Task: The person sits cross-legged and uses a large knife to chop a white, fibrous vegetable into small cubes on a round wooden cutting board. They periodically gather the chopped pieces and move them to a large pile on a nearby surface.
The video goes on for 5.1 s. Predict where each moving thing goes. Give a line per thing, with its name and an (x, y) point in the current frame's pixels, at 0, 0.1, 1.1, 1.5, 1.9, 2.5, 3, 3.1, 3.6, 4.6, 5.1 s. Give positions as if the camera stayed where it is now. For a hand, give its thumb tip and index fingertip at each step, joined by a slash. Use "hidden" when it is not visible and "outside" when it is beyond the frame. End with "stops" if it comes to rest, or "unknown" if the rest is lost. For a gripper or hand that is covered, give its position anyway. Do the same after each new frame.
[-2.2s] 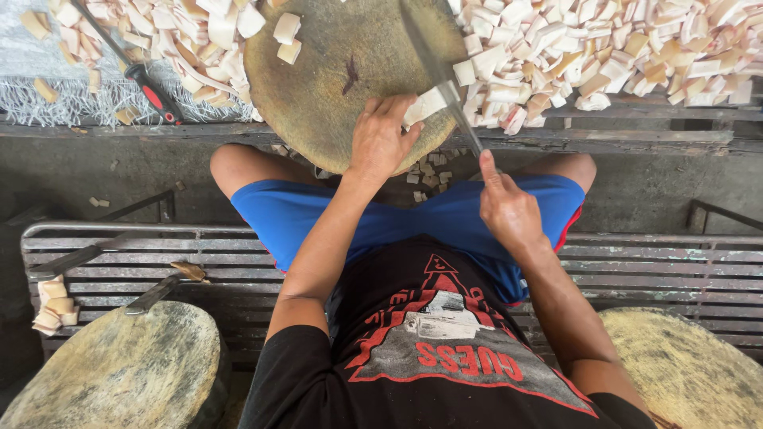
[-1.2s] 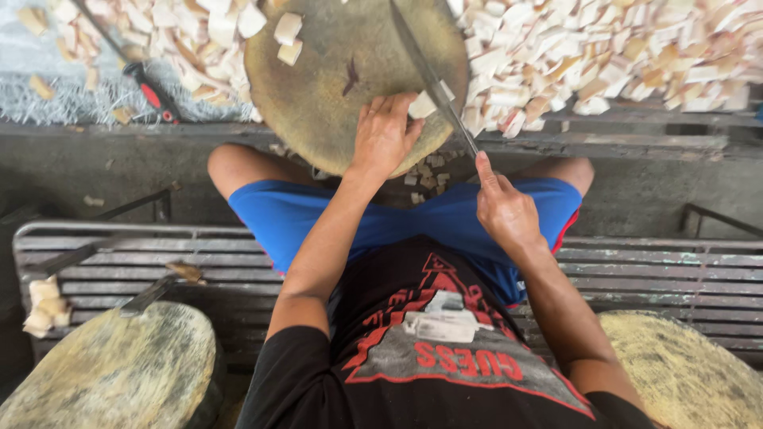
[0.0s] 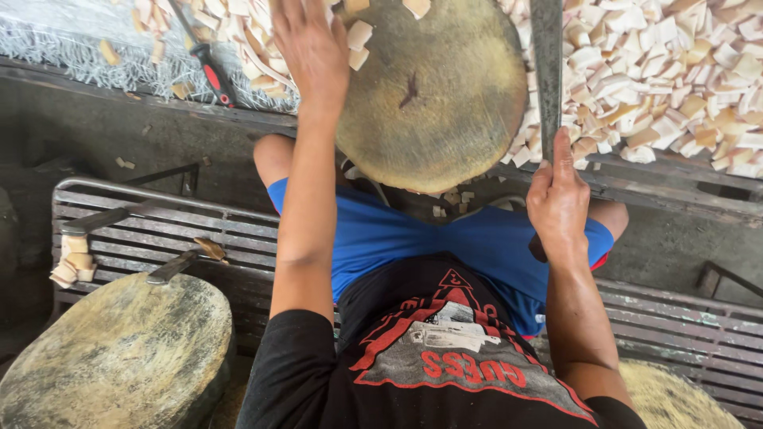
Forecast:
large knife: (548, 101) (537, 97) (542, 135) (518, 134) (525, 133) (519, 132) (505, 133) (534, 124) (508, 130) (474, 153) (527, 94)
left hand: (339, 21)/outside (329, 6)/outside (458, 167)/(449, 130) (449, 173)/(452, 140) (458, 169)/(460, 147) (465, 165)/(466, 145) (475, 155)/(470, 137) (477, 152)/(472, 135) (477, 149)/(474, 133) (423, 132)/(418, 117) (409, 29)/(399, 2)
right hand: (545, 166)/(563, 129) (540, 164)/(556, 125) (547, 216)/(566, 186) (543, 224)/(554, 193) (542, 225)/(552, 193) (544, 221)/(553, 188) (531, 226)/(540, 191) (545, 222)/(565, 191) (543, 232)/(549, 199) (537, 236)/(538, 207) (531, 144)/(548, 103)

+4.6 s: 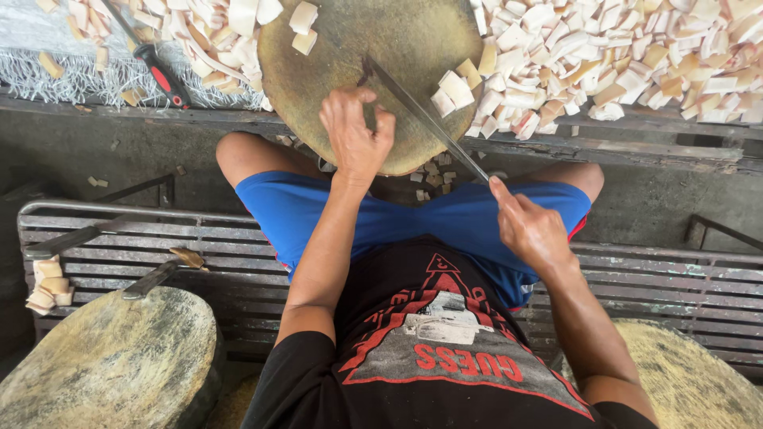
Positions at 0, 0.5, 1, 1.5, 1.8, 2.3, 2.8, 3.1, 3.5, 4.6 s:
large knife: (436, 129) (480, 62) (465, 53) (503, 97) (584, 87) (532, 85) (476, 99) (564, 83) (526, 84) (472, 106)
white food strip: hidden hidden hidden (460, 100) (456, 105) (450, 109) (449, 107) (443, 107) (441, 108) (431, 101)
left hand: (381, 111)/(374, 96) (352, 6)/outside unknown
right hand: (507, 205)/(503, 175) (489, 113)/(501, 69) (469, 111)/(481, 65) (515, 172)/(531, 134) (550, 177)/(578, 149) (527, 182)/(548, 151) (512, 186)/(517, 151) (535, 181)/(558, 155) (533, 185)/(554, 152) (508, 204)/(513, 168)

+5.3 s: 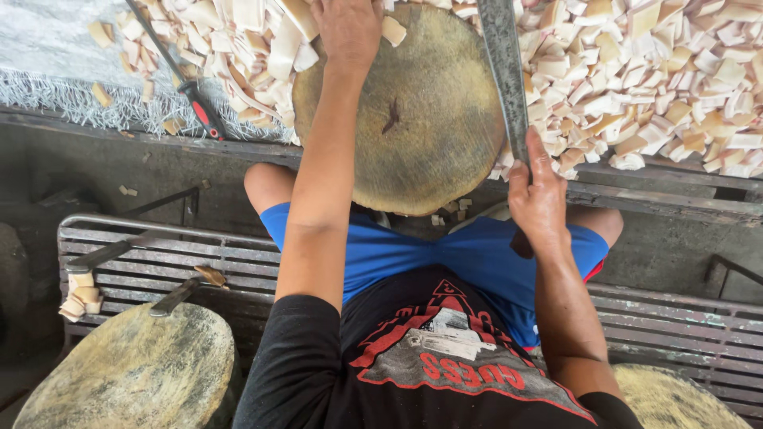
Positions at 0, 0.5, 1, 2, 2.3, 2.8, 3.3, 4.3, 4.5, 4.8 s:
large knife: (513, 107) (524, 132) (499, 151) (501, 155) (504, 152) (577, 142) (519, 138) (461, 155) (478, 151) (432, 162)
pinkish food strip: hidden (400, 96) (383, 103) (417, 123) (453, 149) (466, 159) (459, 162) (439, 168) (433, 173) (429, 170)
long cream food strip: hidden (366, 128) (362, 97) (349, 106) stops
right hand: (522, 165)/(535, 129) (525, 197)/(541, 158) (509, 213)/(521, 176) (508, 216)/(521, 179) (511, 218)/(525, 180) (541, 229)/(566, 208) (522, 232)/(534, 207) (501, 243)/(504, 211) (506, 243)/(513, 214) (486, 246)/(482, 216)

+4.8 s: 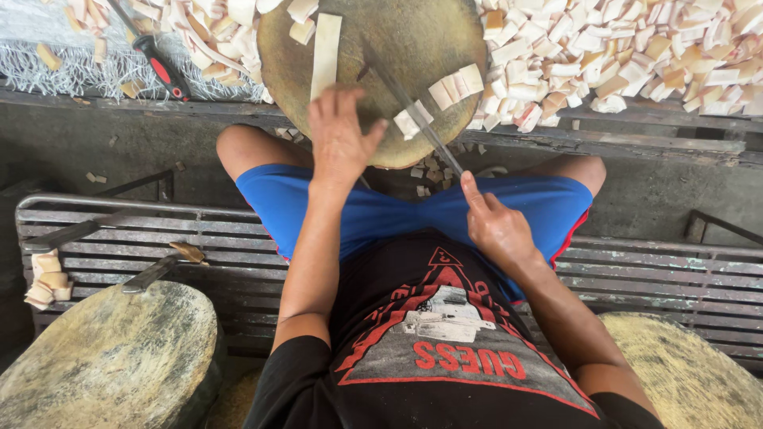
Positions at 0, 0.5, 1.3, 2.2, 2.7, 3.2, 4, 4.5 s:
large knife: (420, 119) (433, 137) (522, 79) (471, 98) (462, 105) (451, 114) (502, 55) (456, 63)
long cream food strip: (325, 60) (326, 50) (425, 93) (431, 111) (422, 114) (415, 121) hidden hidden
left hand: (381, 127)/(359, 94) (322, 95)/(316, 64) (407, 118)/(394, 87) (413, 139)/(411, 113) (411, 136)/(407, 116) (411, 136)/(404, 118) (313, 6)/outside unknown
right hand: (478, 205)/(473, 171) (494, 204)/(490, 174) (534, 169)/(551, 138) (510, 193)/(514, 158) (507, 200)/(509, 166) (497, 210)/(497, 174) (511, 118)/(523, 77) (470, 123)/(479, 84)

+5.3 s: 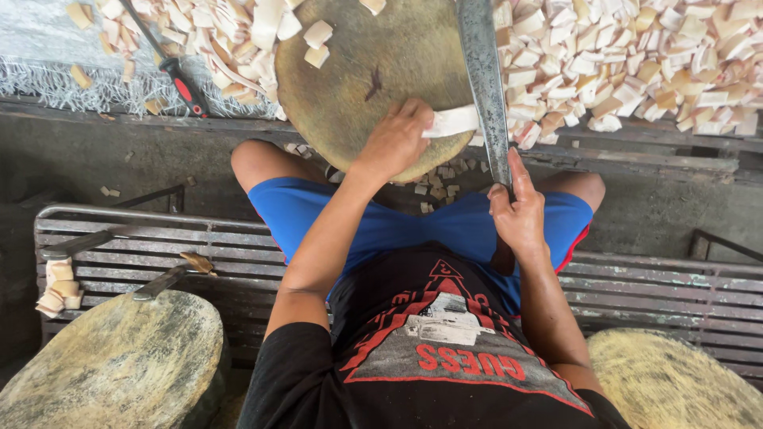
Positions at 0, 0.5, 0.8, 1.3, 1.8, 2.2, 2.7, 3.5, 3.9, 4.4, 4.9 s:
large knife: (491, 113) (569, 106) (508, 95) (518, 98) (549, 102) (491, 98) (468, 103) (464, 114) (508, 63) (465, 62) (462, 71)
white food strip: (449, 122) (449, 121) (445, 120) (443, 122) (430, 125) (427, 127) (425, 129) (426, 124) hidden hidden hidden
left hand: (426, 136)/(426, 113) (430, 148)/(426, 121) (432, 146)/(427, 119) (436, 142)/(431, 111) (417, 152)/(412, 122) (420, 148)/(413, 128) (424, 147)/(416, 131) (422, 160)/(403, 141) (434, 159)/(420, 156) (346, 8)/outside outside
right hand: (499, 187)/(514, 148) (539, 194)/(564, 167) (527, 196)/(539, 160) (527, 196)/(545, 164) (535, 193)/(556, 169) (520, 200)/(529, 168) (507, 201)/(514, 170) (504, 206)/(509, 173) (540, 133)/(536, 106) (473, 109)/(482, 67) (491, 147)/(496, 111)

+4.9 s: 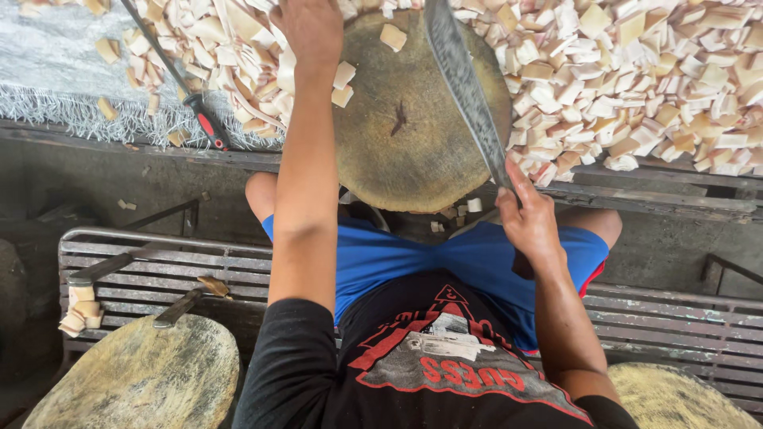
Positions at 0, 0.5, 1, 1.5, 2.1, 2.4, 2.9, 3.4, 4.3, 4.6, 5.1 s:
large knife: (479, 119) (528, 160) (573, 168) (552, 163) (478, 161) (543, 166) (534, 166) (488, 167) (524, 123) (484, 128) (495, 142)
white food strip: hidden (463, 151) (470, 164) (461, 170) (455, 171) (457, 170) (452, 170) (448, 177) hidden hidden hidden
left hand: outside (450, 155)/(454, 139) (452, 196)/(452, 158) (440, 190)/(439, 167) (442, 193)/(439, 173) (447, 190)/(442, 172) (450, 189)/(442, 171) (449, 198)/(436, 171) (335, 54)/(302, 41) (317, 6)/(287, 12) (378, 91)/(365, 70)
right hand: (506, 191)/(512, 158) (530, 236)/(549, 203) (565, 252)/(591, 230) (544, 248)/(568, 224) (515, 249)/(518, 216) (536, 252)/(554, 231) (531, 252)/(547, 232) (510, 257)/(517, 229) (535, 193)/(545, 162) (507, 202)/(513, 171) (511, 215)/(521, 182)

